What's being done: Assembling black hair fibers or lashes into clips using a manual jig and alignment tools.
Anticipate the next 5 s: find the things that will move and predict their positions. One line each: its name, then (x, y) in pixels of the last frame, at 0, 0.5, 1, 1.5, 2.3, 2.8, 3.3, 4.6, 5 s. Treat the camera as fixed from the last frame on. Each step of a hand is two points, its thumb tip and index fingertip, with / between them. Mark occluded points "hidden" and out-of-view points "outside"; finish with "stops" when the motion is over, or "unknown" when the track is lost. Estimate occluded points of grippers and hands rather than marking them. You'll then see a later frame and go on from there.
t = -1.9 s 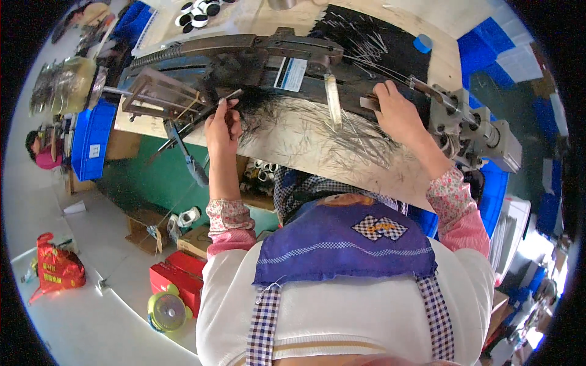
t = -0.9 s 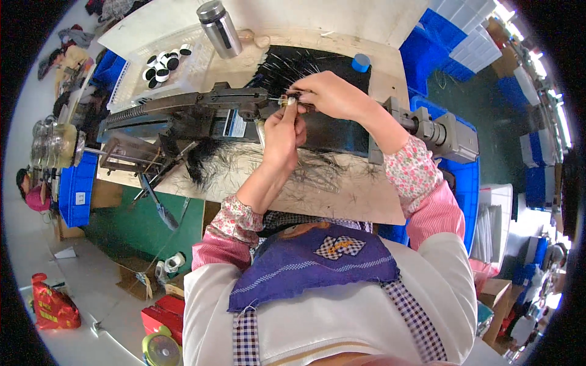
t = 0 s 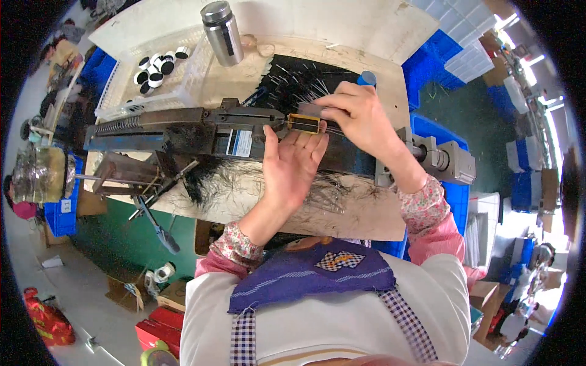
yellow bristle holder: (304, 124) (304, 124) (303, 121) (305, 124) (302, 123) (309, 130) (322, 155) stops
flat metal plate: (312, 110) (303, 119) (309, 109) (307, 117) (312, 113) (335, 145) (337, 189) (327, 133) (325, 93)
pale clamp lever: (280, 165) (280, 165) (280, 165) (280, 165) (280, 165) (280, 165) (280, 165) (296, 152) (229, 161)
looped brush wire: (309, 125) (309, 125) (309, 125) (309, 125) (309, 125) (309, 125) (309, 125) (309, 122) (315, 91)
looped brush wire: hidden hidden hidden hidden hidden hidden (324, 189) (306, 147) (275, 195)
left hand: (264, 124)/(310, 116) (269, 121)/(311, 118) (261, 124)/(303, 117) (264, 123)/(303, 118) (262, 123)/(300, 121) (288, 127)/(303, 127) (218, 206)/(203, 185) (301, 166)/(311, 177) (261, 195)/(274, 190)
right hand: (326, 112)/(320, 107) (321, 120)/(316, 115) (323, 111)/(318, 104) (323, 120)/(315, 113) (323, 120)/(319, 109) (339, 170)/(337, 159) (339, 194)/(338, 185) (342, 136)/(334, 126) (342, 103)/(339, 97)

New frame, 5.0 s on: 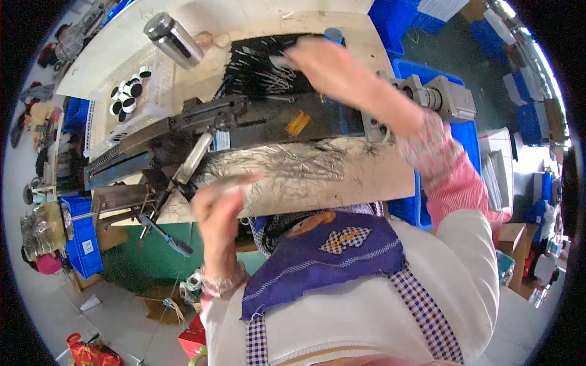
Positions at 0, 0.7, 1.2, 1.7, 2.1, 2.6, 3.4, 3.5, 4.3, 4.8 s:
yellow bristle holder: (298, 124) (298, 124) (298, 124) (291, 118) (341, 115) (327, 67) (278, 92) (265, 96) stops
flat metal plate: (282, 61) (273, 94) (249, 101) (286, 111) (358, 105) (344, 48) (279, 75) (286, 50) (273, 91) (262, 87)
pale clamp lever: (194, 157) (194, 157) (252, 146) (257, 144) stops
looped brush wire: (245, 179) (250, 99) (250, 101) (272, 99) stops
left hand: (234, 183)/(248, 174) (239, 134)/(235, 119) (259, 132)/(261, 129) (171, 175)/(186, 172) (278, 115)/(288, 128) (297, 90)/(305, 101) (245, 97)/(292, 83) (229, 101)/(282, 84) (224, 106)/(272, 90) (216, 111)/(265, 92)
right hand: (303, 66)/(298, 60) (277, 99)/(268, 92) (262, 101)/(255, 96) (299, 109)/(294, 104) (347, 108)/(348, 100) (331, 57)/(331, 50) (278, 79)/(272, 72) (287, 66)/(282, 52) (288, 86)/(279, 82) (276, 85)/(269, 81)

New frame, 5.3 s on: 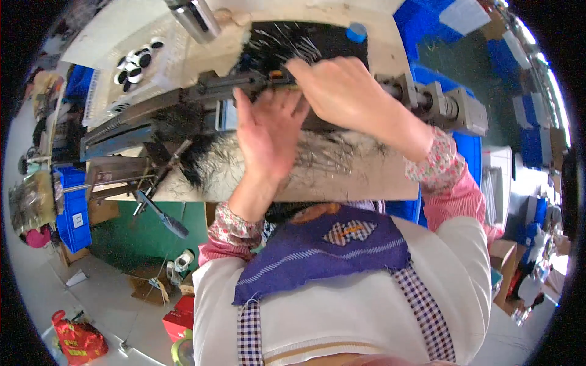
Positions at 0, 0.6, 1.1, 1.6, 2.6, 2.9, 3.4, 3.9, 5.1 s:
yellow bristle holder: (278, 78) (320, 101) (325, 108) (325, 108) (325, 108) (325, 108) (325, 108) (325, 108) (373, 160)
flat metal plate: (289, 70) (337, 149) (349, 140) (381, 103) (306, 36) (330, 90) (284, 75) (279, 81) (379, 148)
blue-handled feeder lever: (175, 227) (175, 227) (147, 240) (174, 230) stops
looped brush wire: (279, 81) (279, 81) (279, 81) (279, 81) (296, 37) hidden hidden hidden hidden
looped brush wire: hidden hidden (329, 143) (339, 129) (317, 144) (321, 87) (272, 79) (274, 83) (295, 81)
left hand: (234, 90)/(280, 88) (301, 97)/(315, 99) (152, 233)/(125, 235) (271, 178)/(251, 145) (283, 154)/(287, 148) (315, 92)/(313, 92) (234, 123)/(257, 137) (293, 123)/(286, 119) (325, 84)/(330, 97)
right hand: (308, 86)/(310, 77) (344, 151)/(341, 141) (351, 143)/(352, 132) (358, 111)/(351, 105) (325, 50)/(321, 44) (337, 92)/(337, 83) (278, 81)/(274, 73) (279, 85)/(275, 79) (371, 152)/(376, 143)

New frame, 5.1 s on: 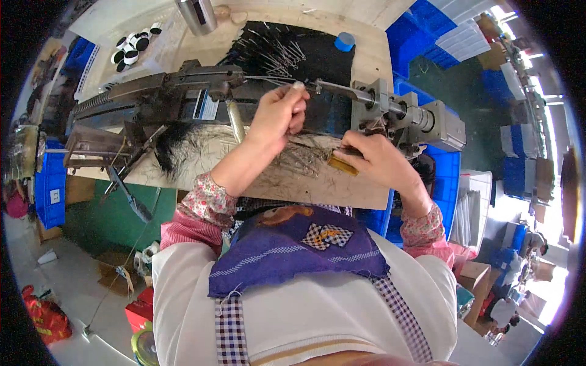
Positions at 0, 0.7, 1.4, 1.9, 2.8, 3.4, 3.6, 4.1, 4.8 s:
yellow bristle holder: (343, 164) (298, 55) (282, 76) (258, 75) (270, 82) (270, 76) (271, 76) (270, 79) (278, 95)
flat metal plate: (349, 151) (305, 44) (299, 51) (288, 56) (268, 69) (268, 70) (268, 70) (281, 55) (311, 132)
left hand: (303, 83)/(306, 97) (299, 77)/(304, 87) (263, 70)/(301, 78) (229, 76)/(282, 71) (226, 81)/(275, 75) (228, 74)/(270, 69) (231, 74)/(272, 70) (223, 82)/(267, 77) (259, 94)/(276, 95)
right hand: (340, 153)/(347, 146) (308, 51)/(297, 39) (289, 67)/(280, 65) (285, 79)/(274, 67) (284, 73)/(275, 65) (283, 72)/(276, 66) (284, 72)/(276, 64) (293, 63)/(296, 54) (318, 146)/(313, 129)

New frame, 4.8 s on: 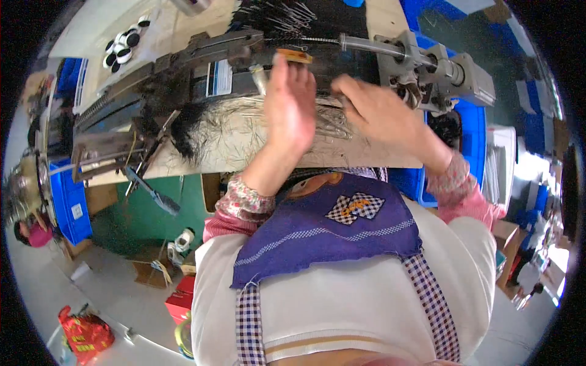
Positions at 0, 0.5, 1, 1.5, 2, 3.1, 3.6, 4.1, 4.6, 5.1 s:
yellow bristle holder: (294, 57) (300, 112) (300, 112) (300, 112) (300, 112) (300, 112) (300, 112) (300, 112) (300, 112) hidden
flat metal plate: (337, 91) (369, 120) (469, 114) (432, 88) (390, 50) hidden (287, 37) (261, 39) (255, 43) (297, 120)
pale clamp lever: (259, 80) (259, 80) (259, 80) (259, 80) (259, 80) (259, 80) (259, 80) (207, 75) (258, 84) (256, 89)
blue-handled feeder lever: (166, 204) (164, 204) (160, 205) (149, 203) (168, 197) stops
looped brush wire: hidden (334, 117) (429, 105) (401, 94) hidden (350, 52) (282, 36) (273, 35) (265, 35) (288, 36)
left hand: (274, 58)/(292, 57) (143, 174)/(118, 193) (143, 167)/(116, 208) (155, 192)/(122, 212) (316, 120)/(310, 122) (330, 61)/(326, 63) (248, 47)/(250, 34) (185, 58)/(219, 57) (274, 90)/(264, 85) (159, 127)/(183, 124)
right hand: (347, 106)/(338, 88) (360, 123)/(360, 114) (477, 92)/(472, 90) (426, 68)/(420, 69) (358, 49)/(344, 40) (322, 24)/(318, 13) (290, 43)/(283, 33) (266, 45)/(265, 38) (270, 42)/(267, 37) (309, 117)/(307, 107)

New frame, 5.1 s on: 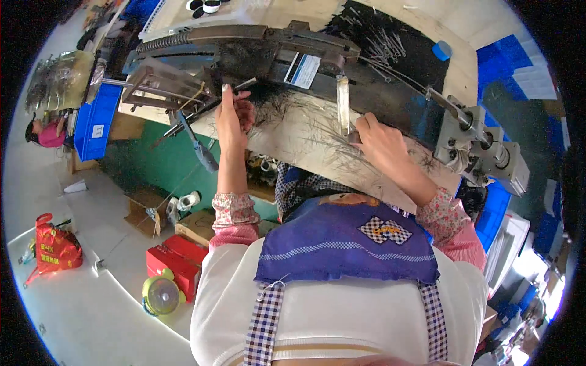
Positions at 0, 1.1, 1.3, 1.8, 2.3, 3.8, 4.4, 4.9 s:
yellow bristle holder: hidden (406, 51) (368, 65) (380, 64) (379, 64) (371, 66) (403, 93) (403, 93)
flat metal plate: (353, 137) (377, 74) (381, 61) (400, 41) (389, 62) hidden (401, 144) (511, 153)
blue-handled feeder lever: (206, 158) (206, 158) (206, 158) (206, 158) (206, 158) (206, 158) (206, 158) (184, 151)
looped brush wire: hidden hidden hidden hidden hidden hidden (376, 139) (457, 143)
left hand: (224, 87)/(247, 95) (377, 67)/(385, 80) (379, 68)/(386, 81) (353, 49)/(396, 62) (334, 57)/(384, 64) (346, 47)/(373, 59) (289, 131)/(246, 96) (198, 146)/(164, 148)
right hand: (364, 139)/(366, 130) (419, 52)/(409, 37) (388, 66)/(378, 57) (403, 44)/(397, 32) (402, 64)/(399, 56) (391, 77)/(397, 69) (396, 146)/(401, 137) (495, 140)/(493, 134)

